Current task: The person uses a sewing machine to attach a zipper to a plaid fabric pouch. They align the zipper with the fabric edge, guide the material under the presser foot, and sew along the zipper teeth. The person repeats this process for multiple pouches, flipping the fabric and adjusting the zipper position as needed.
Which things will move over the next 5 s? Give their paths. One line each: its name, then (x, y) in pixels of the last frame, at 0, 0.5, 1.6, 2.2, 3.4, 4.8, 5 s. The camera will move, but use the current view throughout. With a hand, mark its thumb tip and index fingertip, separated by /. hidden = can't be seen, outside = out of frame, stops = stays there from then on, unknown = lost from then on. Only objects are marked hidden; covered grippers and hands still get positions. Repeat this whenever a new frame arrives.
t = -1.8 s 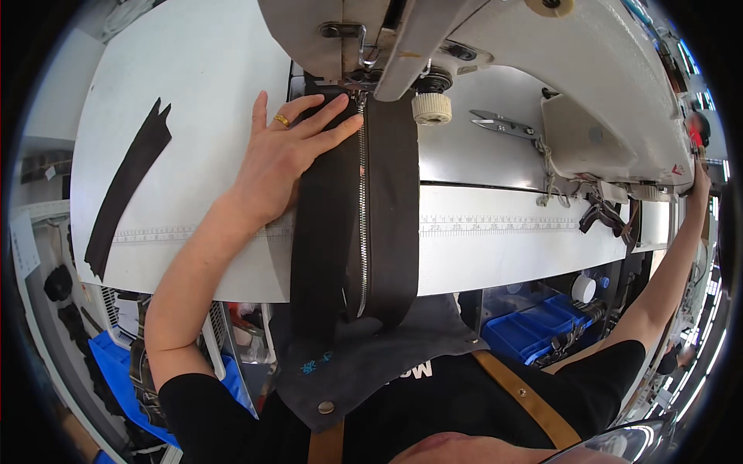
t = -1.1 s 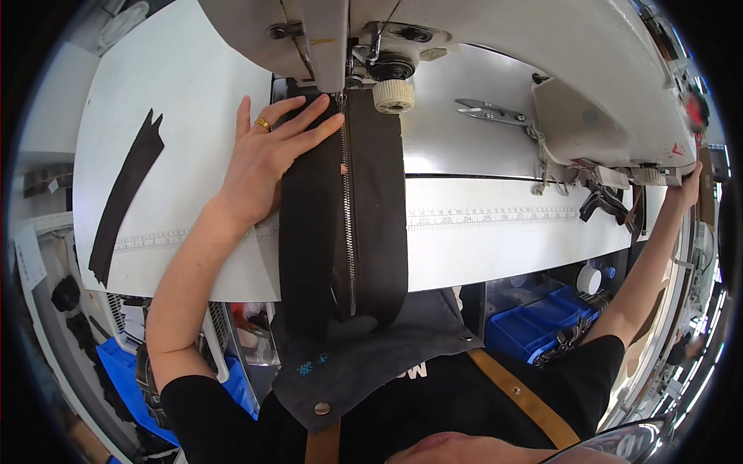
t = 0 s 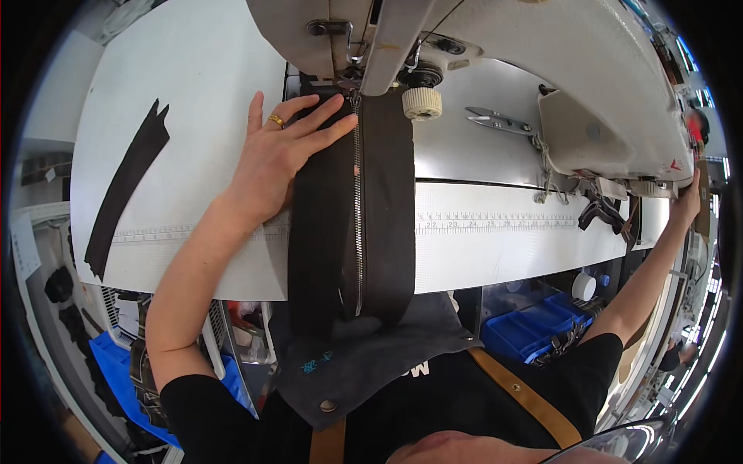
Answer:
left hand: (298, 153)/(354, 117) (300, 154)/(351, 116) (321, 159)/(351, 119) (327, 159)/(351, 120) (326, 164)/(351, 134) (323, 151)/(353, 125) (321, 237)/(332, 228)
right hand: (695, 168)/(691, 164) (693, 155)/(687, 151) (384, 99)/(389, 94) (366, 104)/(373, 98) (363, 107)/(381, 105) (401, 125)/(380, 103) (421, 227)/(415, 179)

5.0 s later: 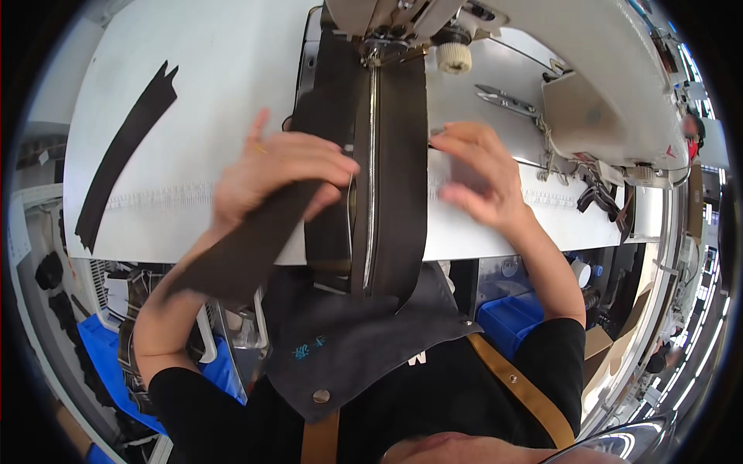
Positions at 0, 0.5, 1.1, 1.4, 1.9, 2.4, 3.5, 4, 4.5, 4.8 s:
dark leather zipper panel with plaid ends: (370, 157) (369, 166) (369, 165) (370, 170) (371, 164) (371, 161) (371, 153) (370, 140) (370, 113) (372, 95)
left hand: (332, 197)/(344, 187) (310, 210)/(347, 206) (313, 222)/(352, 215) (317, 221)/(344, 199) (328, 213)/(352, 198) (337, 120)/(374, 109) (349, 124)/(356, 86) (349, 130)/(360, 90) stops
right hand: (430, 195)/(427, 146) (430, 257)/(386, 238) (382, 246)/(368, 203) (379, 248)/(367, 208) (380, 259)/(370, 221) (382, 266)/(363, 231) (383, 261)/(363, 224) (384, 251)/(365, 212) (392, 240)/(366, 207) (397, 216)/(370, 191)

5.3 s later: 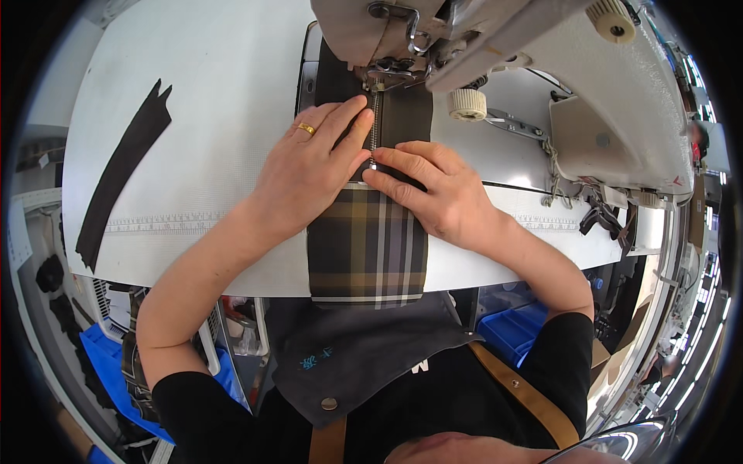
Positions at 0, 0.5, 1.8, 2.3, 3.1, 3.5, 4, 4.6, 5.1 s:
dark leather zipper panel with plaid ends: (375, 104) (373, 112) (367, 126) (368, 124) (361, 123) (364, 124) (365, 122) (357, 116) (371, 115)
left hand: (358, 156)/(368, 113) (350, 142)/(366, 117) (359, 97)/(354, 89) (361, 91)/(358, 83) (354, 87)/(358, 80) (358, 88)/(360, 83) stops
right hand: (402, 194)/(374, 173) (408, 145)/(374, 125) (378, 108)/(384, 101) (401, 116)/(403, 110) (388, 127)/(380, 117) (415, 137)/(411, 127) (444, 145)/(458, 123) (359, 162)/(356, 152) (340, 215)/(331, 141)

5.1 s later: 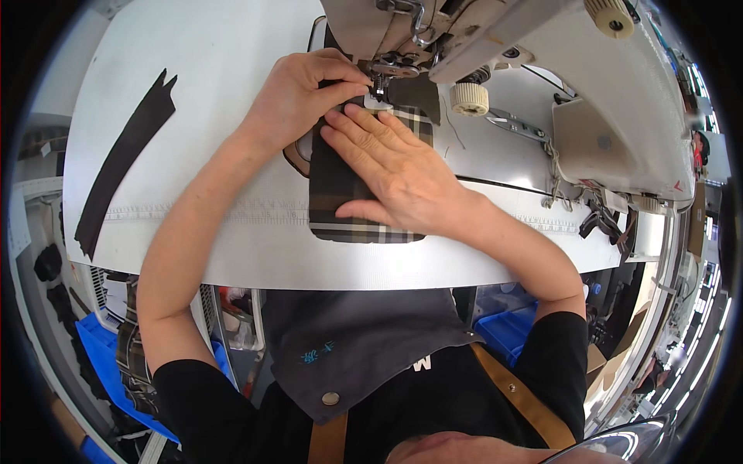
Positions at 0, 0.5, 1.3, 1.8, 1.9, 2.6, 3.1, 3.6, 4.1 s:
left hand: (357, 85)/(361, 82) (357, 92)/(362, 87) (344, 108)/(362, 100) (342, 92)/(360, 90) (342, 92)/(359, 90) (339, 92)/(358, 89) (337, 91)/(354, 89) (340, 89)/(359, 88) (332, 89)/(349, 80)
right hand: (340, 209)/(333, 134) (336, 207)/(326, 143) (417, 131)/(377, 100) (412, 118)/(377, 94) (413, 116)/(381, 95) (702, 181)/(696, 175) (689, 190)/(682, 176) (676, 207)/(674, 194) (524, 151)/(530, 125)

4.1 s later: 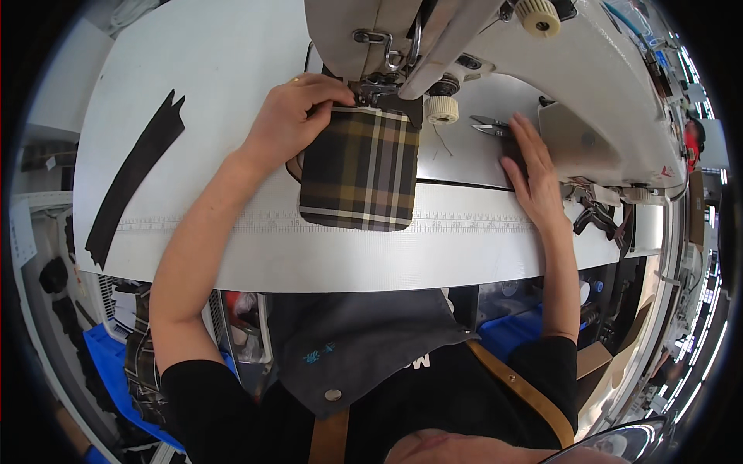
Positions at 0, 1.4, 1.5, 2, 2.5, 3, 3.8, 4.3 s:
dark leather zipper panel with plaid ends: (362, 116) (278, 175) (280, 174) (347, 133) (150, 424) (178, 422) hidden hidden
metal thread snips: (499, 129) (394, 185) (394, 178) (449, 157) (490, 143) stops
plaid fabric panel with slot: hidden hidden hidden hidden (161, 329) (149, 302) (328, 247) (335, 220)
left hand: (328, 108)/(343, 99) (309, 289)/(305, 289) (307, 291)/(307, 285) (325, 138)/(309, 147) (127, 416)/(111, 413) (125, 276)/(129, 277) (281, 280)/(269, 201) (300, 115)/(303, 86)
right hand: (512, 155)/(517, 129) (410, 189)/(416, 172) (417, 185)/(420, 167) (363, 255)/(332, 216) (498, 158)/(491, 133) (510, 148)/(508, 128) (415, 289)/(341, 169) (376, 228)/(367, 190)

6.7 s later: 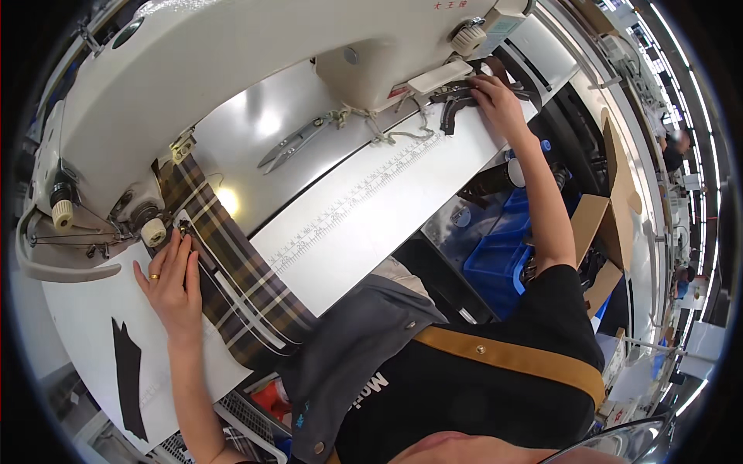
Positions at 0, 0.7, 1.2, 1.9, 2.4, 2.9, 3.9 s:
plaid fabric panel with slot: (221, 264) (213, 273) (213, 273) (213, 273) (229, 277) stops
brown zipper with metal teeth: (459, 97) (331, 229) (272, 292) (252, 298) (251, 275) stops
left hand: (191, 257)/(185, 237) (333, 312)/(338, 303) (302, 350)/(310, 322) (293, 356)/(304, 324) (195, 250)/(189, 232) (192, 249)/(188, 237) (196, 249)/(194, 227)
right hand: (476, 90)/(472, 79) (368, 285)/(353, 276) (250, 250)/(229, 247) (237, 242)/(217, 242) (235, 225)/(219, 225) (221, 224)/(206, 227) (217, 227)/(203, 219)

